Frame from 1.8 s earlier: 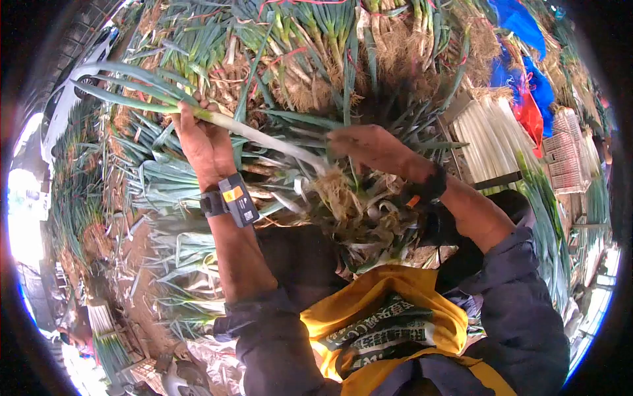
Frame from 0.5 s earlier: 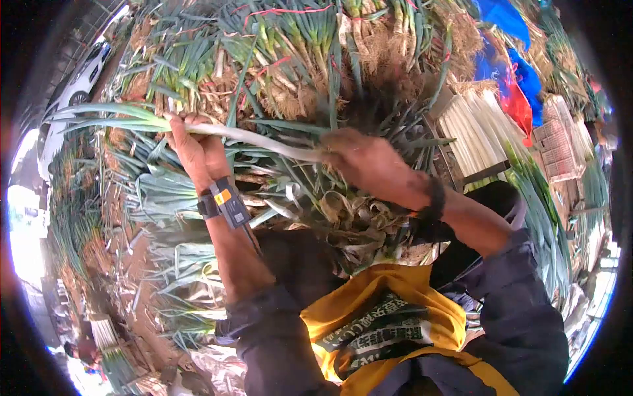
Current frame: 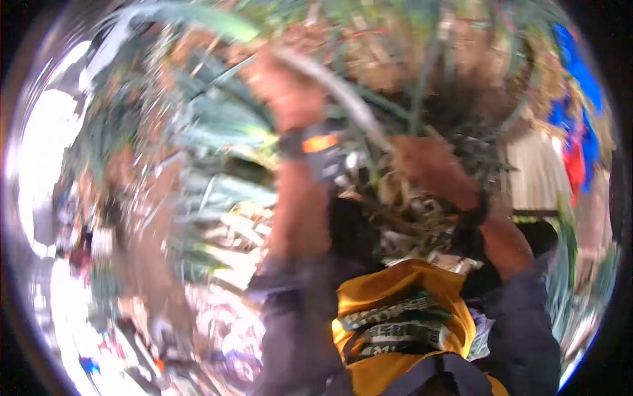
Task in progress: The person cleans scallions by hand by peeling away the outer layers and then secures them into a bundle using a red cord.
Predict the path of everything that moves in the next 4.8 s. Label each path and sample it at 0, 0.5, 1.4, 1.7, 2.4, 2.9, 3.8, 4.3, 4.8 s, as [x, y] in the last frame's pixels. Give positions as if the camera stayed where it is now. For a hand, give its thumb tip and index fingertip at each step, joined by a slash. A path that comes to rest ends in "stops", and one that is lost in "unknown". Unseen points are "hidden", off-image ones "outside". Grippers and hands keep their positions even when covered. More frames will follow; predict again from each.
scallion: hidden hidden [421, 46] [421, 46] [419, 66] [381, 71] [363, 88] [386, 89] [354, 78]
left hand: [262, 42]/[281, 38] [251, 48]/[265, 32] [199, 240]/[204, 240] [240, 215]/[240, 213] [269, 147]/[263, 129] [339, 41]/[346, 43] [340, 33]/[343, 30] [375, 35]/[377, 34] [345, 38]/[345, 29]
right hand: [401, 157]/[398, 151] [404, 155]/[401, 156] [431, 130]/[435, 141] [419, 88]/[425, 85] [404, 114]/[405, 126] [396, 179]/[402, 163] [373, 90]/[370, 79] [411, 102]/[411, 95] [420, 117]/[422, 103]

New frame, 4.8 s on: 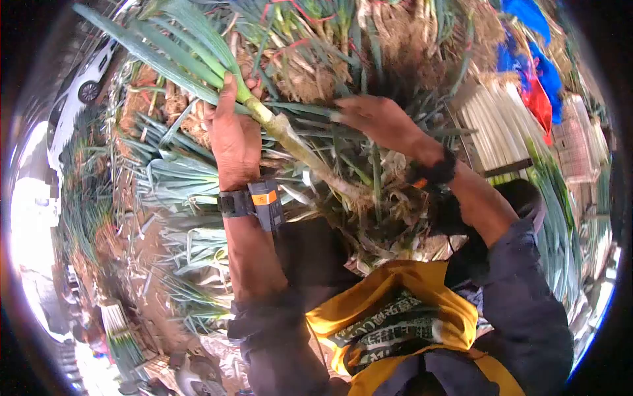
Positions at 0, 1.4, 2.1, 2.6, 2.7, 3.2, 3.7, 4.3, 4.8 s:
scallion: [261, 113] [264, 106] [277, 98] [283, 100] [274, 102] [246, 115] [216, 121] [211, 137] [210, 130]
left hand: [233, 82]/[235, 70] [228, 74]/[231, 62] [261, 75]/[247, 59] [264, 74]/[250, 55] [252, 72]/[237, 57] [218, 83]/[206, 71] [175, 109]/[178, 100] [170, 134]/[172, 132] [166, 132]/[175, 129]
right hand: [339, 124]/[342, 107] [315, 147]/[317, 136] [326, 115]/[319, 101] [298, 119]/[299, 108] [304, 131]/[303, 123] [347, 216]/[348, 207] [316, 170]/[323, 162] [368, 172]/[360, 155] [297, 164]/[288, 153]

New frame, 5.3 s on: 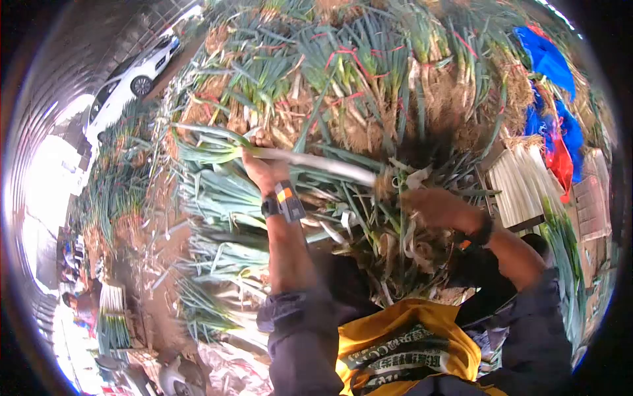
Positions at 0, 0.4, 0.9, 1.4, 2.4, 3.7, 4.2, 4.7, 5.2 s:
scallion: [267, 153] [308, 149] [326, 134] [303, 132] [590, 214] [556, 224] hidden hidden hidden
thick scallion: hidden hidden hidden hidden hidden hidden [427, 86] [396, 94] [402, 92]
left hand: [255, 143]/[256, 141] [281, 127]/[296, 122] [311, 120]/[324, 122] [280, 128]/[282, 120] [402, 135]/[413, 134] [463, 153]/[464, 155] [457, 181]/[459, 183] [430, 159]/[436, 164] [418, 145]/[423, 151]
right hand: [413, 215]/[407, 211] [376, 142]/[381, 137] [354, 89]/[347, 101] [380, 173]/[367, 175] [587, 220]/[589, 209] [547, 242]/[555, 243] [494, 129]/[495, 123] [387, 136]/[389, 139] [402, 136]/[400, 132]

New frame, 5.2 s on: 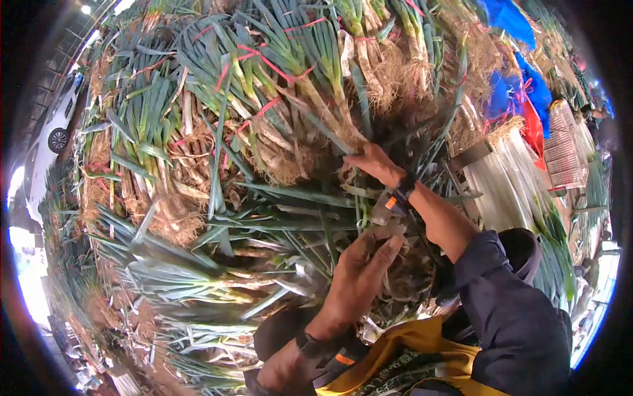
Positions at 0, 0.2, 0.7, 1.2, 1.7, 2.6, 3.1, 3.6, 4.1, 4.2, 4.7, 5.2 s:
thick scallion: [338, 97] [338, 108] [353, 135] [430, 236] [453, 372] outside [334, 370] [349, 376] [277, 309] [265, 330] [296, 359] [313, 346]
unpeeled scallion: [309, 91] [305, 99] [312, 121] [366, 208] [364, 262] stops
left hand: [396, 242]/[401, 234] [410, 247]/[412, 236] [429, 311]/[433, 288] [386, 279]/[387, 256] [319, 241]/[321, 224] [274, 280]/[283, 243] [265, 330]/[270, 278] [303, 340]/[311, 297] [229, 323]/[221, 294] [213, 333]/[202, 306] [229, 330]/[230, 287] [246, 304]/[256, 268]
right hand: [347, 158]/[341, 148] [348, 168]/[340, 158] [364, 193]/[349, 175] [412, 242]/[413, 236] [431, 355]/[439, 333] [471, 377]/[482, 366] [368, 356]/[357, 323] [368, 347]/[350, 319] [396, 271]/[395, 253] [411, 265]/[411, 250] [301, 356]/[291, 339] [307, 341]/[307, 314]

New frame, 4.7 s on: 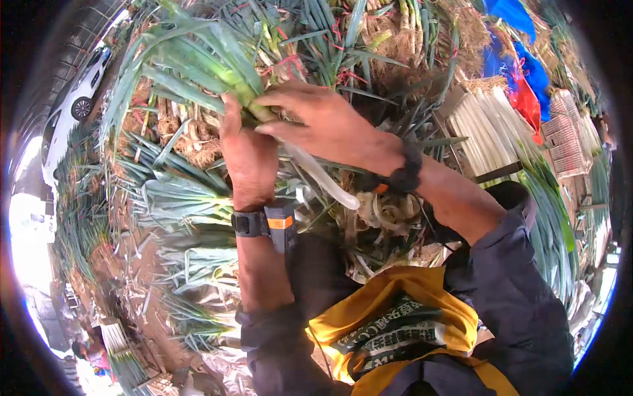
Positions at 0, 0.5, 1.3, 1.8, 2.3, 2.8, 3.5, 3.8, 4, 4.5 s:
thick scallion: [269, 121] [284, 128] [257, 124] [289, 124] [290, 123] [293, 123] [264, 118] [265, 128] [266, 127] [226, 136]
left hand: [234, 97]/[245, 81] [249, 94]/[262, 82] [224, 97]/[219, 89] [249, 94]/[256, 80] [266, 94]/[276, 85] [271, 93]/[267, 79] [243, 87]/[235, 75] [245, 97]/[236, 82] [238, 89]/[231, 75] [195, 115]/[177, 107]
right hand: [274, 133]/[270, 102] [281, 126]/[286, 111] [400, 158]/[399, 151] [313, 123]/[308, 102] [284, 117]/[293, 101] [305, 119]/[305, 117] [305, 177]/[300, 160] [343, 211]/[341, 207] [326, 189]/[318, 174] [359, 212]/[355, 199]

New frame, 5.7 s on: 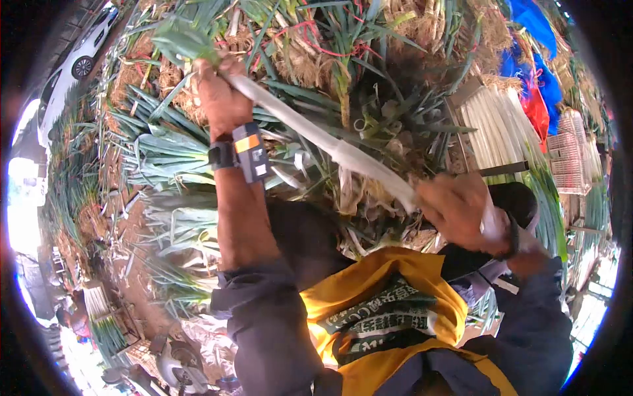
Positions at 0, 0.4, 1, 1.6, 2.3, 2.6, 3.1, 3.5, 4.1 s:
thick scallion: [242, 84] [248, 83] [257, 100] [238, 82] [237, 78] [246, 57] [329, 43] [338, 44] [306, 46]
left hand: [198, 59]/[218, 53] [195, 54]/[215, 45] [233, 73]/[226, 74] [193, 66]/[207, 61] [183, 71]/[204, 61] [204, 42]/[215, 32] [308, 21]/[314, 9] [317, 20]/[318, 3] [280, 11]/[272, 3]
right hand: [422, 205]/[420, 191] [417, 164]/[416, 139] [358, 175]/[367, 170] [350, 143]/[350, 113] [372, 196]/[356, 178] [336, 143]/[332, 141] [326, 54]/[327, 35] [338, 48]/[347, 35] [345, 55]/[341, 54]

